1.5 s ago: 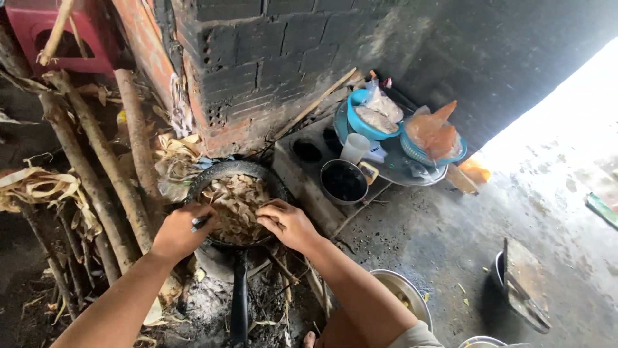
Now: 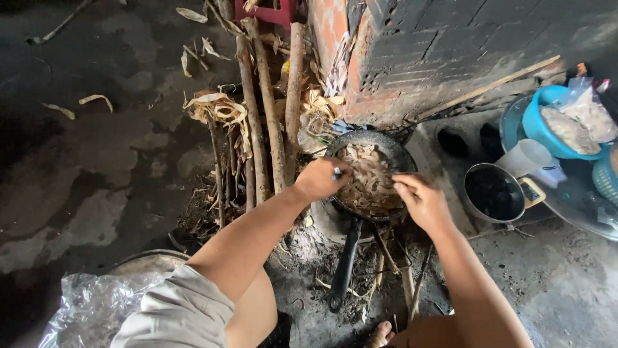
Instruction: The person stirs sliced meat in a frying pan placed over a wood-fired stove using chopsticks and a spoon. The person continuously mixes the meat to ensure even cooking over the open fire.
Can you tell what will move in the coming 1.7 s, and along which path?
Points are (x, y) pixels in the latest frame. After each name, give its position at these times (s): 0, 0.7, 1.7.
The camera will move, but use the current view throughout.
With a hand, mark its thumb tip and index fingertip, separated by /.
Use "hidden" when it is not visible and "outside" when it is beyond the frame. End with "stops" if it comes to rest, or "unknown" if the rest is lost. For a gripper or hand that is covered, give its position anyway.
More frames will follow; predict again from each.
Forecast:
dark-handled spoon: (339, 173) (345, 190) (348, 190)
pair of wooden chopsticks: (396, 181) (414, 189) (374, 202)
left hand: (348, 181)/(348, 182) (349, 189)/(350, 189) (336, 210)/(354, 204)
right hand: (398, 189)/(395, 183) (419, 197)/(417, 191) (376, 236)/(359, 212)

